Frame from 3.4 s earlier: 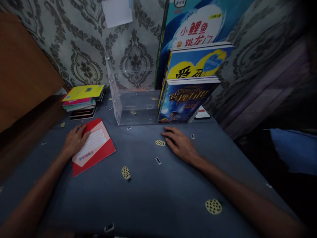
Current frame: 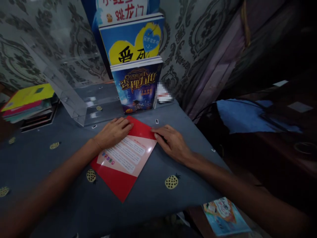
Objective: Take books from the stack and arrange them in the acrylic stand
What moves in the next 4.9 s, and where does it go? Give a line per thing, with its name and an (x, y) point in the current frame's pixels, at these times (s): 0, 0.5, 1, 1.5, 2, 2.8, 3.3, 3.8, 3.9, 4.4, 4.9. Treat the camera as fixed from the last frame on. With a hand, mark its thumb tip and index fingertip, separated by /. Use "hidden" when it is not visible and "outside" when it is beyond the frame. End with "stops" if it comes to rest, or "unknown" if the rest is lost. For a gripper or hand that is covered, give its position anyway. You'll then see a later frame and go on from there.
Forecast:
red children's picture book: (126, 154) (125, 153) (126, 154) (126, 154) (126, 153) (125, 151) (123, 157) (127, 151) (126, 150) (128, 149) (128, 141)
left hand: (128, 130)/(133, 127) (154, 151)/(147, 139) (151, 148)/(147, 147) (152, 147)/(148, 147) (150, 146)/(147, 148) (151, 149)/(149, 148) (146, 145)/(143, 143) (137, 140)/(136, 137) (140, 145)/(138, 139) (150, 184)/(150, 161) (150, 171)/(150, 154)
right hand: (155, 134)/(147, 132) (161, 127)/(153, 121) (163, 126)/(156, 117) (163, 123)/(157, 117) (164, 123)/(157, 117) (158, 133)/(156, 135) (151, 135)/(145, 135) (141, 127)/(134, 123) (141, 129)/(134, 123) (140, 129)/(135, 123) (140, 123)/(135, 117)

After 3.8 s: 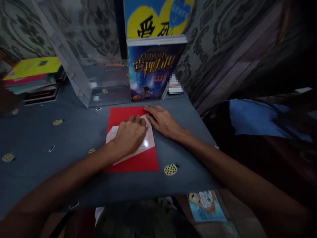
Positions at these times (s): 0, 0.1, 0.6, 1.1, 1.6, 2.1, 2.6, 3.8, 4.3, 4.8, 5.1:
red children's picture book: (130, 136) (130, 135) (132, 134) (133, 127) (134, 128) (136, 127) (135, 128) (129, 136) (129, 137) (129, 152) (132, 169)
left hand: (142, 127)/(141, 123) (145, 131)/(143, 126) (150, 168)/(153, 148) (152, 157)/(153, 142) (153, 155)/(152, 147) (152, 155)/(154, 148) (151, 154)/(155, 148) (118, 171)/(124, 156) (112, 169)/(118, 154) (117, 195)/(118, 171) (114, 219)/(118, 190)
right hand: (147, 115)/(140, 110) (147, 116)/(140, 110) (146, 117)/(141, 109) (147, 110)/(142, 104) (153, 129)/(145, 124) (163, 146)/(153, 142) (164, 146)/(153, 142) (160, 168)/(150, 160) (160, 169)/(149, 162) (159, 197)/(153, 187) (165, 221)/(156, 209)

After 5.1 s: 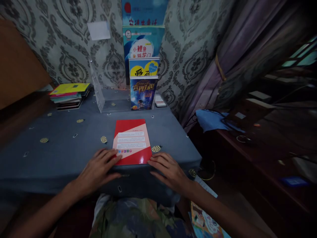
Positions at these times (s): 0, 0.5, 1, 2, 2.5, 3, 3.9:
red children's picture book: (132, 141) (128, 139) (122, 139) (125, 119) (133, 127) (137, 131) (137, 133)
left hand: (119, 172)/(122, 156) (117, 140)/(119, 131) (112, 157)/(115, 144) (120, 108)/(114, 116) unknown
right hand: (151, 171)/(146, 163) (144, 173)/(141, 150) (131, 140)/(130, 129) (151, 103)/(140, 119) (147, 109)/(147, 113) (145, 113)/(147, 115) (129, 122)/(125, 118)

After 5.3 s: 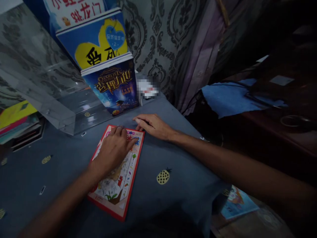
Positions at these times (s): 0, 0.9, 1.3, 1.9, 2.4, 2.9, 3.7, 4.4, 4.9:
red children's picture book: (116, 168) (114, 168) (114, 168) (112, 169) (113, 159) (114, 153) (112, 155) stops
left hand: (134, 137)/(127, 135) (139, 139)/(135, 141) (140, 139)/(135, 141) (140, 141)/(135, 140) (127, 135)/(127, 126) (128, 139)/(130, 133) (131, 188)/(133, 181) (130, 187)/(133, 183) (131, 189)/(133, 183)
right hand: (134, 120)/(134, 127) (140, 118)/(139, 127) (141, 117)/(141, 127) (137, 129)/(138, 133) (133, 130)/(128, 128) (133, 127)/(127, 124) (132, 153)/(125, 151) (140, 183)/(126, 183) (141, 195)/(128, 196)

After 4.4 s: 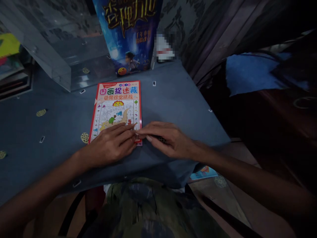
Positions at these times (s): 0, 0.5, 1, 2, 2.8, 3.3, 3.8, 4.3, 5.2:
left hand: (135, 142)/(138, 140) (135, 145)/(137, 141) (110, 158)/(122, 145) (106, 123)/(105, 128) (96, 88)/(93, 83) (100, 91)/(102, 88) (96, 89)/(100, 87) (94, 86)/(97, 86) (91, 85)/(97, 88)
right hand: (147, 138)/(134, 136) (146, 148)/(134, 148) (143, 152)/(135, 151) (124, 131)/(117, 118) (130, 97)/(129, 86) (135, 94)/(132, 82) (131, 93)/(132, 94) stops

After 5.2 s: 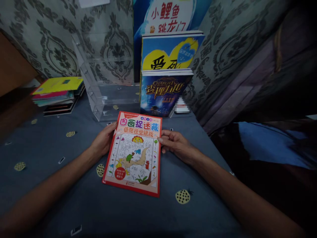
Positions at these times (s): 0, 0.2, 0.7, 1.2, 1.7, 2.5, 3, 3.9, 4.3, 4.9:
red children's picture book: (135, 151) (135, 151) (135, 151) (134, 151) (134, 150) (129, 136) (124, 139) (106, 122) (94, 85) (88, 35)
left hand: (121, 123)/(124, 125) (121, 123)/(125, 125) (121, 123)/(124, 125) (120, 123)/(124, 125) (118, 134)/(124, 129) (107, 138)/(115, 130) (99, 141)/(109, 137) (84, 129)/(91, 128) (74, 98)/(76, 99) (50, 49)/(61, 48)
right hand: (156, 139)/(153, 139) (155, 139)/(153, 138) (155, 139)/(153, 139) (155, 139)/(151, 137) (158, 138)/(152, 132) (157, 129)/(149, 126) (153, 128)/(148, 131) (128, 111)/(127, 114) (117, 82)/(112, 74) (119, 14)/(112, 12)

